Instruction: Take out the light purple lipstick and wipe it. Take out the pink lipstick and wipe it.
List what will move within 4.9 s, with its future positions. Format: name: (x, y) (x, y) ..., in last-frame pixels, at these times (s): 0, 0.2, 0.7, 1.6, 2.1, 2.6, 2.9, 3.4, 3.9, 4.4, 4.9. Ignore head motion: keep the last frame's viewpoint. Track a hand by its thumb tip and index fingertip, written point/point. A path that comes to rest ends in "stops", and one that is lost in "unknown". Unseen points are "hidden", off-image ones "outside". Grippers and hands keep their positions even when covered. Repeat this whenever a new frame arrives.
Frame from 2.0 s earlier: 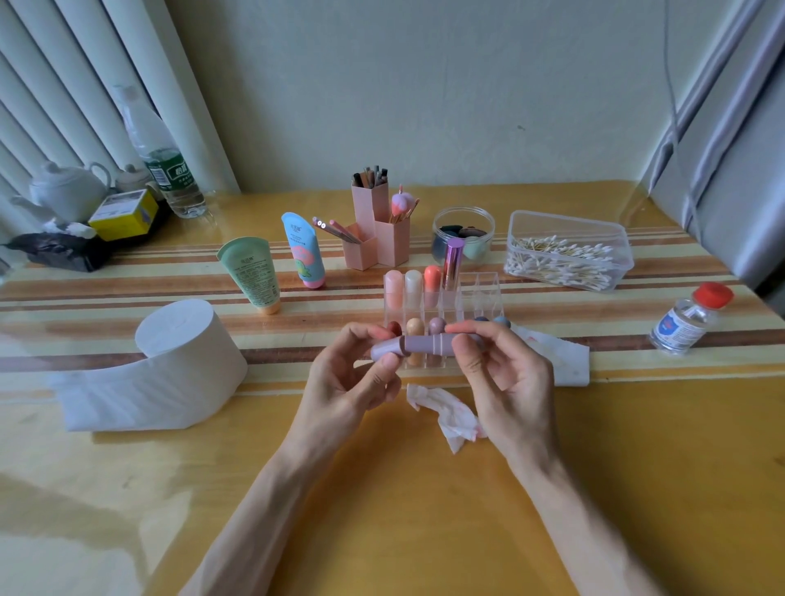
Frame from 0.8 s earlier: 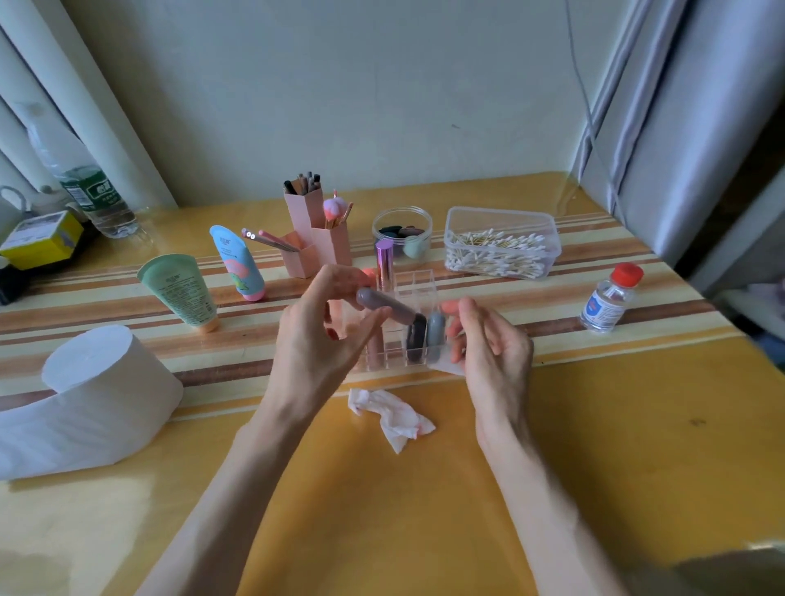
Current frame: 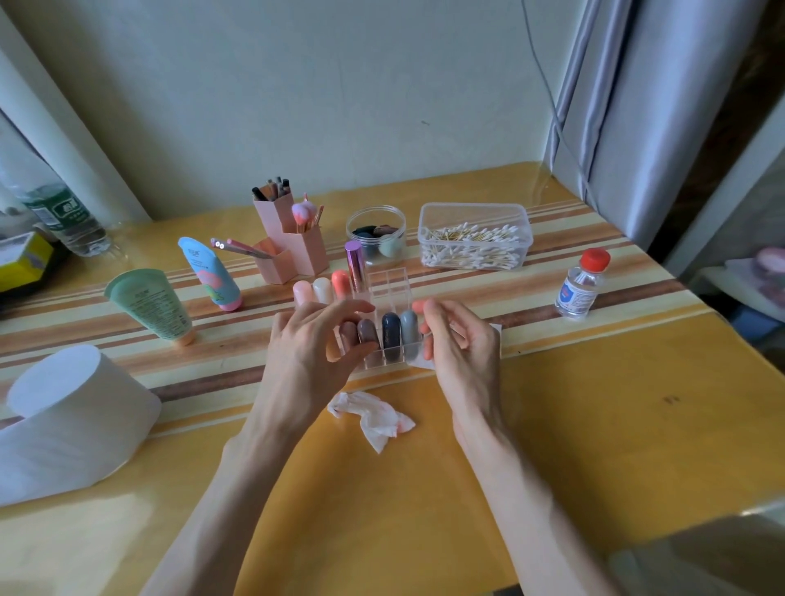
pink lipstick: (351, 338) (351, 338) (336, 342) (302, 372) (325, 361) (313, 371) (311, 380) (291, 376) (293, 372) (270, 368) (288, 359)
pink lipstick cap: hidden hidden (309, 334) (260, 373) (241, 380) (232, 382) (225, 383) (210, 386) stops
crumpled white tissue: (374, 418) (374, 418) (374, 418) (374, 418) (374, 418) (374, 418) (374, 418) (374, 418) (374, 418) (374, 418) (362, 386)
left hand: (374, 349)/(368, 308) (361, 349)/(352, 302) (341, 343)/(319, 327) (286, 368)/(276, 369) (258, 382)/(250, 361) (299, 375)/(296, 358) (288, 378)/(300, 369) (280, 371)/(297, 370) (279, 384)/(299, 362) (296, 382)/(303, 378) (293, 382)/(309, 388)
right hand: (432, 306)/(416, 310) (431, 307)/(416, 310) (341, 363)/(354, 334) (313, 378)/(314, 353) (334, 371)/(337, 350) (320, 383)/(325, 359) (323, 374)/(306, 368) (308, 390)/(306, 387) (314, 386)/(307, 377) (364, 376)/(370, 384) (346, 381)/(354, 380)

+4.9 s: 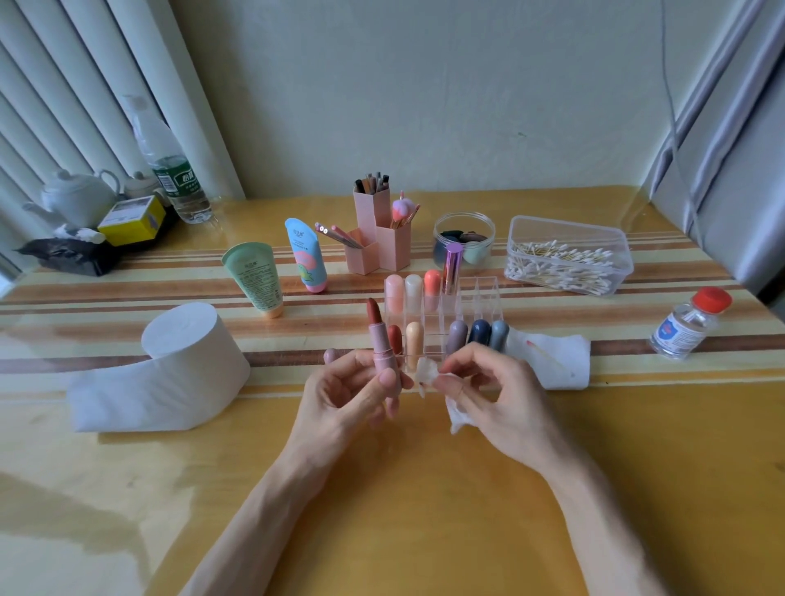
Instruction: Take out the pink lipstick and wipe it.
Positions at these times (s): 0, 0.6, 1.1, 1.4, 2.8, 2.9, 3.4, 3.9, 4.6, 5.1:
pink lipstick: (383, 348) (391, 358) (411, 370) (411, 371) (429, 391) (428, 391) (430, 396) (434, 389) (440, 360) (438, 358)
crumpled white tissue: (444, 387) (452, 386) (453, 377) (439, 391) (412, 373) (407, 379) (403, 389) (391, 391) (401, 351) (409, 348)
left hand: (392, 371)/(398, 379) (402, 382)/(403, 387) (411, 390)/(423, 410) (401, 388)/(414, 416) (413, 398)/(439, 431) (411, 399)/(444, 428) (416, 408)/(445, 437) (419, 400)/(436, 426) (407, 381)/(428, 380) (409, 372)/(424, 385)
right hand: (436, 379)/(442, 380) (438, 389)/(443, 381) (441, 362)/(424, 354) (448, 386)/(420, 384) (445, 403)/(430, 382) (444, 404)/(430, 386) (436, 396)/(425, 395) (429, 392)/(420, 409) (434, 355)/(418, 377) (435, 353)/(419, 369)

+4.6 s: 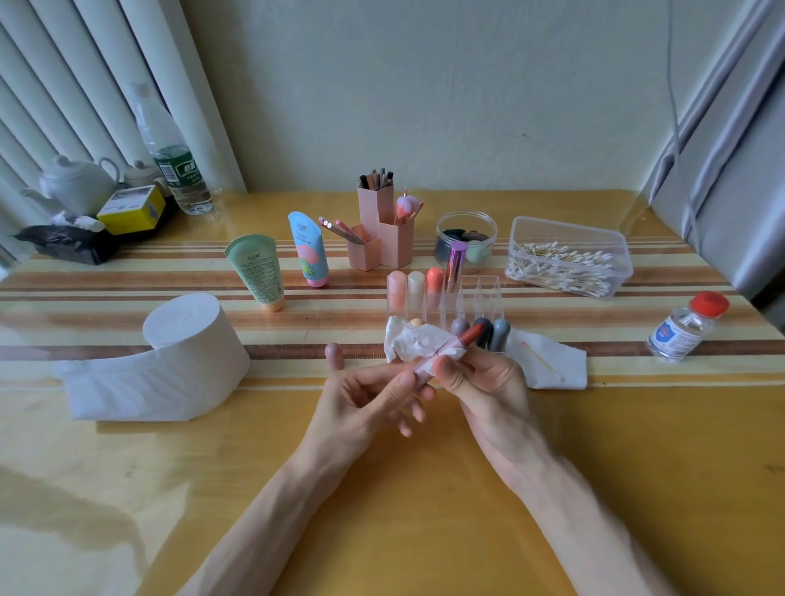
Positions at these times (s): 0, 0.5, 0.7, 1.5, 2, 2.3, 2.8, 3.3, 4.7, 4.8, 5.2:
left hand: (410, 377)/(430, 376) (412, 367)/(426, 381) (422, 380)/(415, 370) (414, 377)/(428, 376) (412, 378)/(429, 387) (412, 365)/(425, 404) (408, 370)/(429, 406) (409, 372)/(418, 376) (421, 391)/(415, 371) (421, 382)/(418, 369) (402, 380)/(414, 377)

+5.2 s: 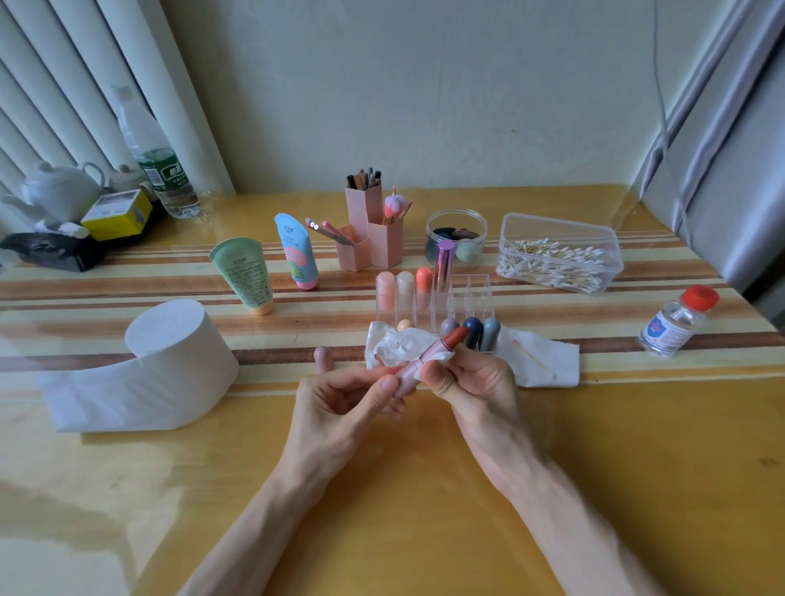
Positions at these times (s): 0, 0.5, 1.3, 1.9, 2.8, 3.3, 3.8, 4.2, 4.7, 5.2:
pink lipstick: (427, 361) (426, 363) (411, 360) (336, 328) (356, 334) stops
pink lipstick cap: (324, 359) (324, 359) (324, 359) (324, 359) (324, 359) (308, 357) (359, 373) (365, 378) (358, 383) (368, 383)
crumpled white tissue: (401, 348) (399, 350) (404, 345) (434, 334) (427, 338) (412, 345) (385, 389) (383, 406) (381, 395) (377, 419)
left hand: (391, 383)/(403, 380) (388, 379)/(414, 386) (410, 393)/(406, 361) (350, 346)/(339, 332) (371, 358)/(354, 334) (322, 357)/(318, 353) (357, 383)/(363, 371) (375, 385)/(374, 371) (366, 380)/(372, 375) (375, 398)/(372, 373)
right hand: (424, 360)/(404, 377) (423, 360)/(409, 379) (422, 361)/(416, 348) (459, 344)/(442, 339) (456, 349)/(437, 340) (442, 356)/(423, 350) (404, 378)/(399, 348) (393, 387)/(395, 376) (389, 397)/(374, 374) (391, 394)/(373, 386)

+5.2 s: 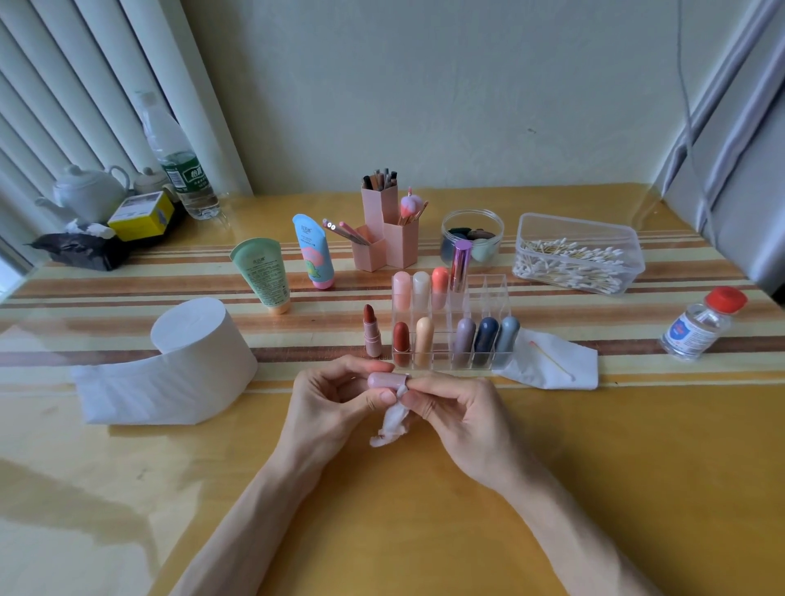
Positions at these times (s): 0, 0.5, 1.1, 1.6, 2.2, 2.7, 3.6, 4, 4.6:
crumpled white tissue: (394, 418) (397, 405) (408, 399) (404, 400) (400, 398) (394, 401) (403, 409) stops
left hand: (391, 397)/(388, 372) (386, 377)/(391, 368) (388, 368)/(404, 372) (386, 381)/(400, 376) (384, 367)/(404, 372) (383, 368)/(394, 402) (384, 363)/(380, 408) (381, 363)/(393, 374) (393, 370)/(398, 375)
right hand: (407, 393)/(389, 385) (409, 389)/(398, 383) (413, 390)/(412, 376) (414, 389)/(406, 384) (412, 389)/(406, 376) (404, 400)/(397, 376) (409, 391)/(406, 388) stops

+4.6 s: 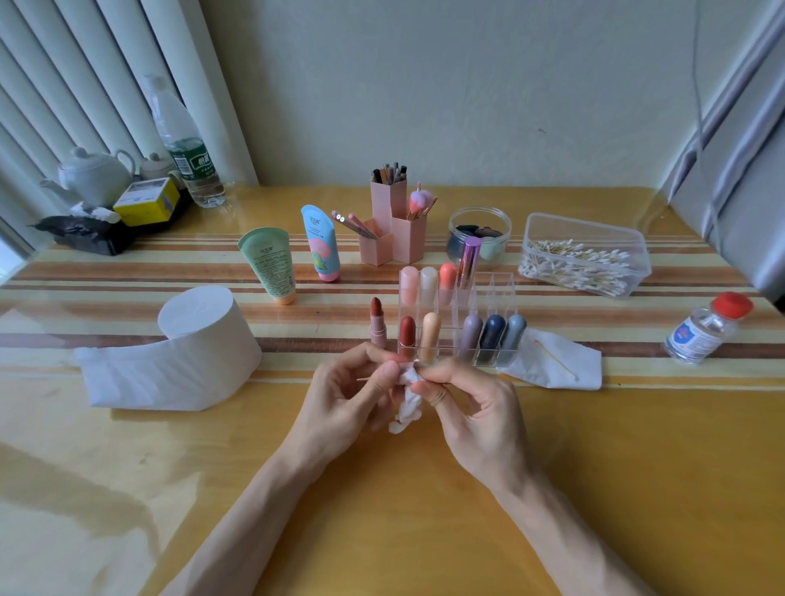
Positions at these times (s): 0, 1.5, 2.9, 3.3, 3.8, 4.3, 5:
pink lipstick cap: (404, 374) (406, 372) (401, 369) (401, 367) (403, 370) (345, 363) (342, 358)
crumpled white tissue: (408, 403) (415, 401) (449, 408) (438, 422) stops
cotton swab: (557, 359) (557, 359) (557, 359) (557, 359) hidden hidden (563, 323)
left hand: (401, 363)/(405, 369) (391, 361)/(402, 376) (397, 374)/(395, 357) (394, 373)/(396, 358) (401, 380)/(403, 363) (349, 367)/(353, 358) (376, 365)/(359, 327)
right hand: (418, 377)/(413, 382) (424, 374)/(415, 376) (440, 364)/(438, 389) (438, 371)/(441, 373) (553, 348)/(565, 354) (550, 360)/(552, 360) (572, 334)/(574, 334)

